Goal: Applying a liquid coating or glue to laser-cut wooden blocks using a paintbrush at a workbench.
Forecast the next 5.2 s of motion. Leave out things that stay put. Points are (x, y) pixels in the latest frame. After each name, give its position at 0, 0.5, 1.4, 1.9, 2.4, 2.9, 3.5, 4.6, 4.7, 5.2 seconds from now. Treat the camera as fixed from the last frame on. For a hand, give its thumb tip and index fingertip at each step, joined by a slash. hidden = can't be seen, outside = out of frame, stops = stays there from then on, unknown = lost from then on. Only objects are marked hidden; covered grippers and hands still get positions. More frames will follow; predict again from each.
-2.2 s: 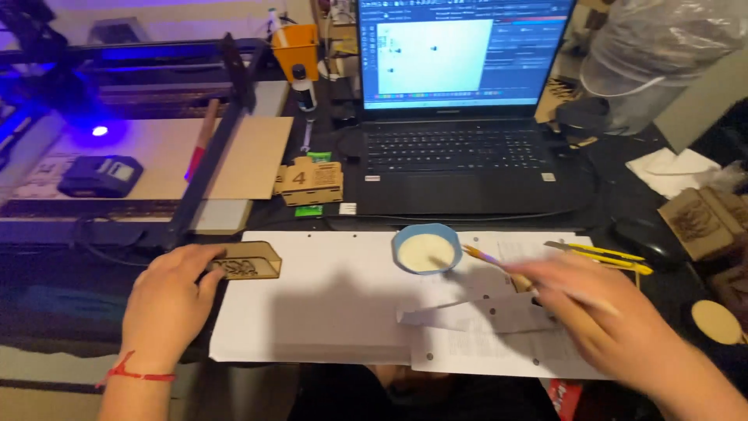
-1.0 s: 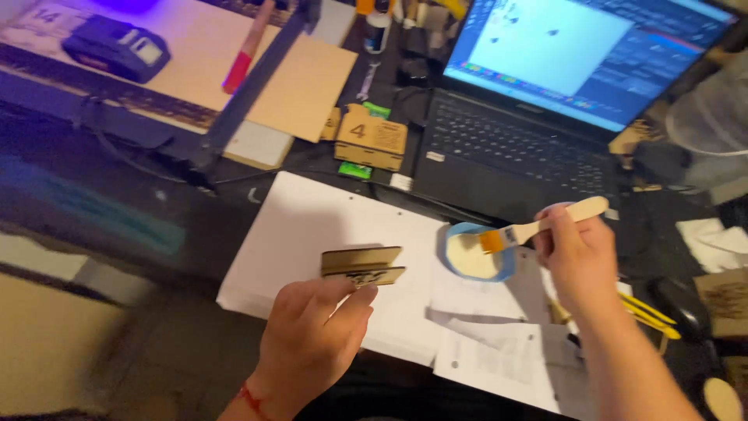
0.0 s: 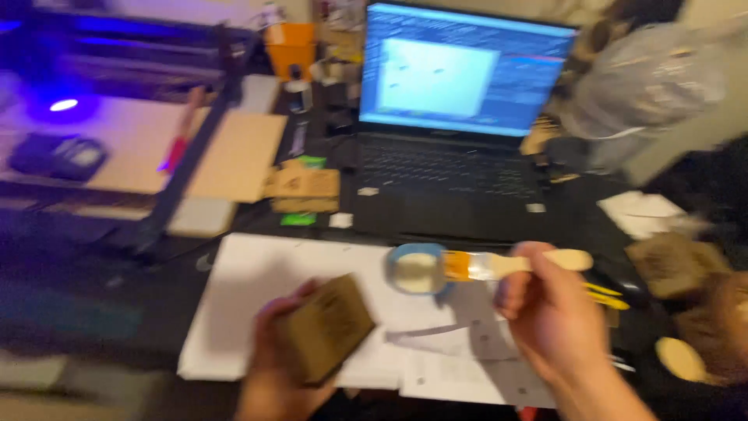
wooden holder with KM 656 lettering: (326, 329) (385, 353) (369, 350) (370, 350) (327, 338) (319, 332) (335, 380) (363, 413) (363, 416) (363, 420)
flat paintbrush with wooden handle: (514, 264) (512, 326) (537, 335) (531, 331) (449, 319) (425, 308) (467, 323) (504, 363) (498, 364) (515, 355)
left hand: (347, 366)/(299, 303) (400, 408)/(357, 319) (407, 410)/(359, 326) (353, 341)/(361, 318) (322, 351)/(320, 314) (324, 375)/(289, 312) outside/(302, 353) outside/(328, 387) outside/(327, 388) outside/(327, 391)
right hand: (538, 254)/(517, 254) (538, 310)/(517, 311) (569, 320)/(546, 320) (564, 318)/(543, 319) (462, 310)/(450, 308) (435, 298)/(425, 299) (485, 307)/(463, 309) (511, 350)/(493, 348) (504, 354)/(486, 349) (518, 344)/(504, 343)

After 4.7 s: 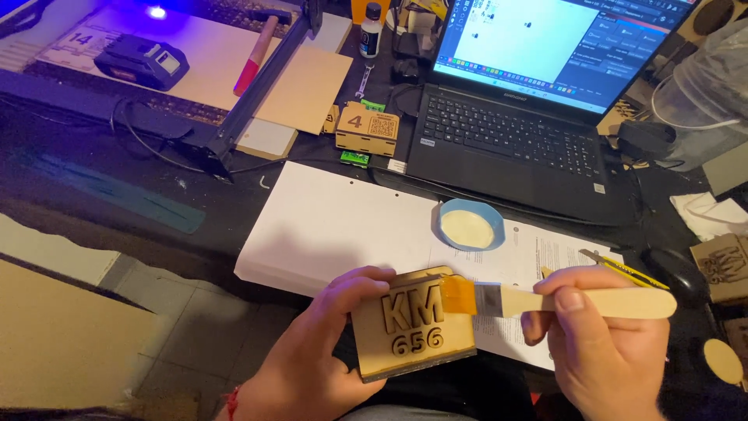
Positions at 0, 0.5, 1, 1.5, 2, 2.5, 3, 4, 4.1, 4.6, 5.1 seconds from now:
wooden holder with KM 656 lettering: (413, 323) (411, 327) (416, 329) (416, 328) (418, 330) (422, 335) (441, 329) (477, 336) (487, 346) (506, 370) outside
flat paintbrush with wooden handle: (555, 302) (575, 297) (591, 310) (572, 326) (584, 347) (564, 359) (594, 384) (546, 419) outside outside outside
left hand: (397, 369)/(387, 288) (390, 375)/(385, 292) (393, 377)/(390, 293) (393, 373)/(388, 291) (397, 376)/(392, 296) (410, 381)/(396, 300) (427, 384)/(420, 294) (443, 375)/(460, 321) (468, 373)/(469, 327) outside/(478, 330) outside
right hand: (566, 292)/(544, 288) (581, 286)/(563, 286) (603, 296)/(580, 298) (579, 315)/(560, 315) (604, 343)/(576, 334) (572, 345)/(548, 344) (594, 380)/(581, 371) unknown

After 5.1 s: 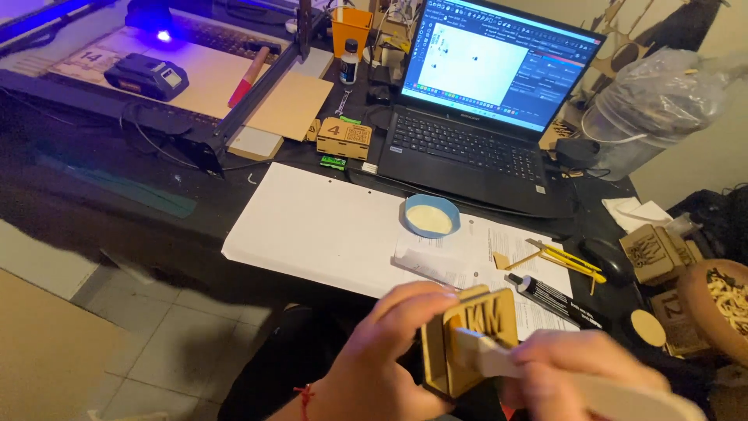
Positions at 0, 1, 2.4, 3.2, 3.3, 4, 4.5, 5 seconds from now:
wooden holder with KM 656 lettering: (470, 339) outside outside outside outside outside outside outside
flat paintbrush with wooden handle: (549, 377) outside outside outside outside outside outside outside
left hand: (463, 388)/(450, 301) outside outside (415, 412)/outside (413, 410)/outside (414, 416)/outside (401, 403)/outside (391, 394)/(470, 403)
right hand: (534, 356)/(519, 358) outside/(563, 416) outside outside outside outside outside outside

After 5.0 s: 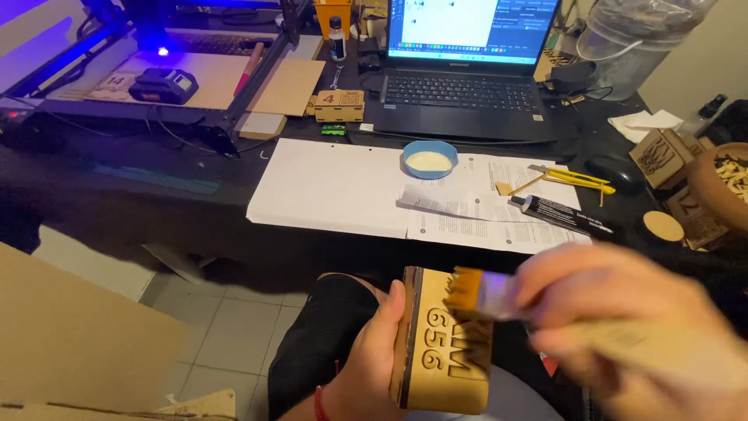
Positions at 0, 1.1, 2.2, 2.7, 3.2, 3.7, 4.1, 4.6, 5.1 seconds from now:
wooden holder with KM 656 lettering: (444, 340) (443, 332) (426, 324) (423, 331) (425, 334) (421, 331) (422, 337) (419, 339) (426, 341)
flat paintbrush with wooden handle: (579, 327) (534, 400) (541, 343) (583, 326) (609, 335) (517, 398) (554, 322) (556, 368) (574, 351)
left hand: (396, 281)/(470, 284) (396, 280)/(470, 290) (375, 317)/(410, 259) (369, 327)/(399, 260) (377, 330)/(405, 264) (368, 314)/(403, 263) (370, 326)/(405, 266) (371, 327)/(403, 267) (376, 327)/(411, 272)
right hand: (548, 333)/(541, 332) (562, 418)/outside (549, 338)/(540, 330) (563, 317)/(564, 318) (616, 343)/(610, 331) outside (548, 319)/(547, 321) (538, 367)/(537, 362) (550, 353)/(548, 348)

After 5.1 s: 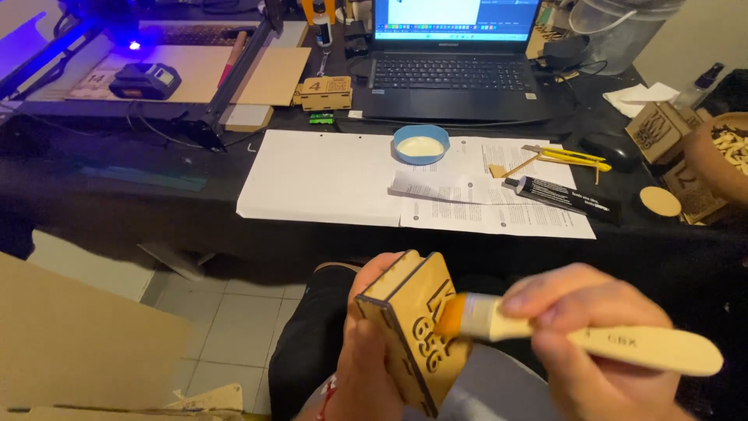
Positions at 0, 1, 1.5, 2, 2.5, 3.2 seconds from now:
wooden holder with KM 656 lettering: (417, 330) (418, 337) (431, 337) (423, 328) (434, 334) (428, 300)
flat paintbrush with wooden handle: (567, 333) (523, 380) (569, 323) (598, 305) (513, 224) (528, 230)
left hand: (364, 317)/(401, 260) (346, 298)/(413, 271) (366, 294)/(443, 276) (363, 270)/(440, 264) (379, 268)/(473, 286) (378, 248)/(463, 258)
right hand: (542, 337)/(540, 332) outside (546, 340)/(539, 337) (583, 319)/(575, 311) (513, 229)/(500, 198) (498, 244)/(495, 217)

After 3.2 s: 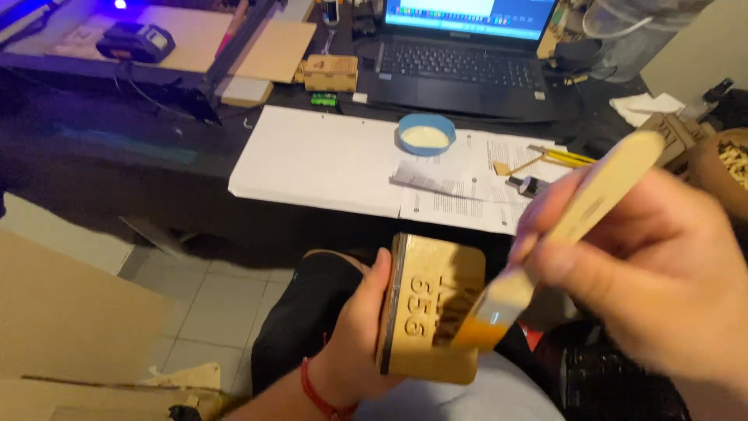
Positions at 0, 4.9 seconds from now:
wooden holder with KM 656 lettering: (434, 309) outside
flat paintbrush with wooden handle: (555, 246) outside
left hand: (385, 251)/(473, 266) (432, 249)/(453, 232)
right hand: (521, 258)/(519, 229) outside

